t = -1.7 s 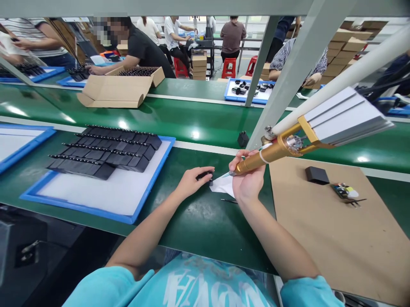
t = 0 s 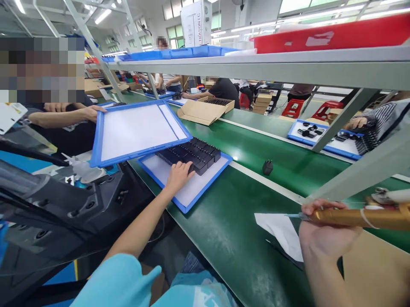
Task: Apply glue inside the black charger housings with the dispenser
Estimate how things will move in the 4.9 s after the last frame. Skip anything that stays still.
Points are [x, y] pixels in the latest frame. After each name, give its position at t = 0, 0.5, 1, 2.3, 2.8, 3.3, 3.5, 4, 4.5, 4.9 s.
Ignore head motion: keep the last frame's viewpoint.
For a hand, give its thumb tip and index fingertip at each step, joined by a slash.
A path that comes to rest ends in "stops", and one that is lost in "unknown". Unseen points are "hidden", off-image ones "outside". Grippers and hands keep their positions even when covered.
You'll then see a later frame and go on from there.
gold and silver glue dispenser: [384, 217] hidden hidden hidden hidden hidden hidden outside stops
blue tray with white foam liner: [140, 130] [144, 133] [141, 124] [129, 136] [184, 167] [201, 178] [201, 178] [188, 173] [183, 171] [183, 171]
black charger housing: [190, 168] [178, 168] [178, 168] hidden hidden hidden hidden hidden hidden hidden
black charger housing: [268, 167] [268, 167] [268, 167] [268, 167] [266, 168] [264, 168] [263, 169] [247, 195] [235, 206] [238, 204]
left hand: [195, 172]/[193, 165] [135, 153]/[144, 149] [128, 137]/[125, 135] [119, 156]/[107, 142] [159, 205]/[161, 182] [190, 216]/[213, 220] [210, 230]/[216, 215] [208, 206]/[208, 193] [247, 219]/[251, 197] [253, 211]/[256, 201]

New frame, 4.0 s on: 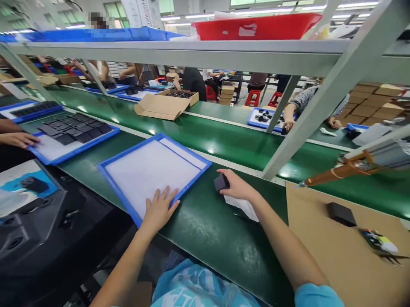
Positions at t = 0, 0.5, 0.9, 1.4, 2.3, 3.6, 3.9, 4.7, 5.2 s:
gold and silver glue dispenser: [351, 167] [351, 167] [351, 167] [367, 148] [279, 153] [285, 153] [280, 152] [283, 157] [281, 151]
black charger housing: [221, 182] [211, 195] [214, 192] [212, 197] [217, 194] [214, 191] [215, 191] [223, 192] [212, 194]
left hand: [179, 201]/[179, 189] [216, 203]/[219, 181] [221, 193]/[223, 185] [215, 191]/[220, 189] [216, 188]/[219, 182] [219, 191]/[220, 180] [219, 190]/[218, 179] [225, 194]/[224, 181] [218, 191]/[219, 183]
right hand: [221, 192]/[216, 171] [278, 195]/[276, 183] [346, 190]/[374, 181] [335, 168]/[351, 166] [275, 174]/[277, 173] [257, 165]/[257, 163] [260, 168]/[260, 159] [256, 173]/[256, 162] [285, 167]/[263, 163]

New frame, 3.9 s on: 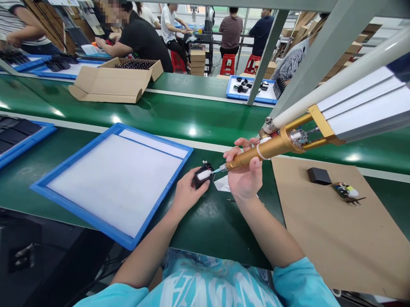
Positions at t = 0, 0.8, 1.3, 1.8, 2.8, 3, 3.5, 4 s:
gold and silver glue dispenser: [290, 139] [290, 144] [300, 142] [308, 139] [327, 140] [332, 142] hidden hidden
black charger housing: [203, 176] [213, 175] [202, 180] [205, 180] [199, 182] [195, 184] [158, 168] [113, 127]
left hand: [207, 181]/[204, 169] [214, 184]/[211, 170] [206, 182]/[206, 172] [211, 181]/[210, 176] [196, 173]/[207, 166] [192, 173]/[206, 165] [163, 172]/[156, 152] [122, 131]/[108, 118]
right hand: [254, 157]/[251, 143] [250, 166]/[247, 149] [279, 148]/[254, 147] [279, 145]/[255, 147] [281, 144]/[256, 146] [281, 144]/[257, 147] [281, 145]/[258, 148] [269, 144]/[256, 147]

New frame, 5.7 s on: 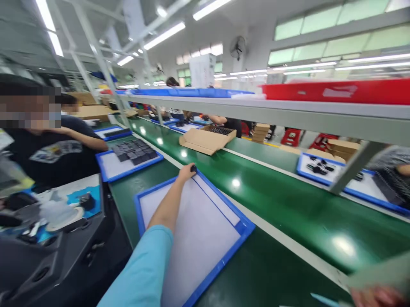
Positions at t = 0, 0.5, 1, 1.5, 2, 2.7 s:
black charger housing: [193, 170] [179, 169] stops
left hand: [194, 168]/[192, 164] [182, 174]/[177, 166] [205, 243]/[214, 216] [197, 277]/[211, 259] outside/[241, 281] outside/[243, 281]

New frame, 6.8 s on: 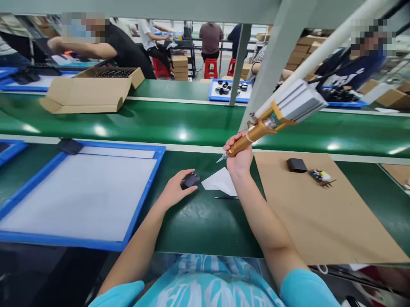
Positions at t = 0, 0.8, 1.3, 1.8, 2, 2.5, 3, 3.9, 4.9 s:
gold and silver glue dispenser: [264, 127] [267, 129] [264, 132] [262, 132] [262, 131] [260, 132] [260, 137] [260, 136] [258, 139]
black charger housing: [190, 180] [190, 179] [193, 180] [192, 178] [192, 176] [191, 177] [195, 177] [196, 176] [200, 177]
left hand: [197, 186]/[196, 170] [194, 183]/[194, 174] [190, 175]/[191, 174] [192, 179]/[195, 171] [192, 176]/[192, 168] [197, 182]/[190, 169] [198, 182]/[195, 172] [199, 182]/[194, 172] [202, 184]/[197, 175]
right hand: [243, 135]/[241, 137] [240, 134]/[237, 141] [236, 136]/[232, 144] [236, 136]/[232, 145] [236, 136]/[231, 145] [235, 137]/[228, 146] [236, 143]/[224, 145] [241, 143]/[228, 145] [238, 147]/[224, 151]

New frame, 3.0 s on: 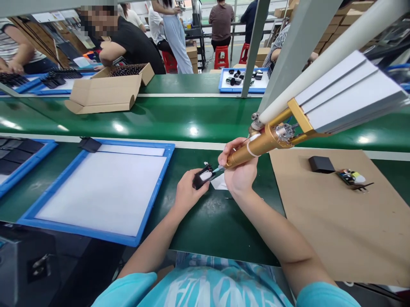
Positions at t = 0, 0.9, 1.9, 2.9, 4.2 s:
black charger housing: [203, 177] [204, 175] [209, 177] [203, 178] [195, 187]
left hand: [206, 182]/[203, 171] [208, 181]/[202, 171] [211, 184]/[206, 174] [207, 178]/[209, 173] [189, 172]/[203, 169]
right hand: [248, 142]/[234, 144] [255, 143]/[239, 145] [250, 147]/[234, 151] [255, 140]/[243, 141] [258, 139]/[245, 139]

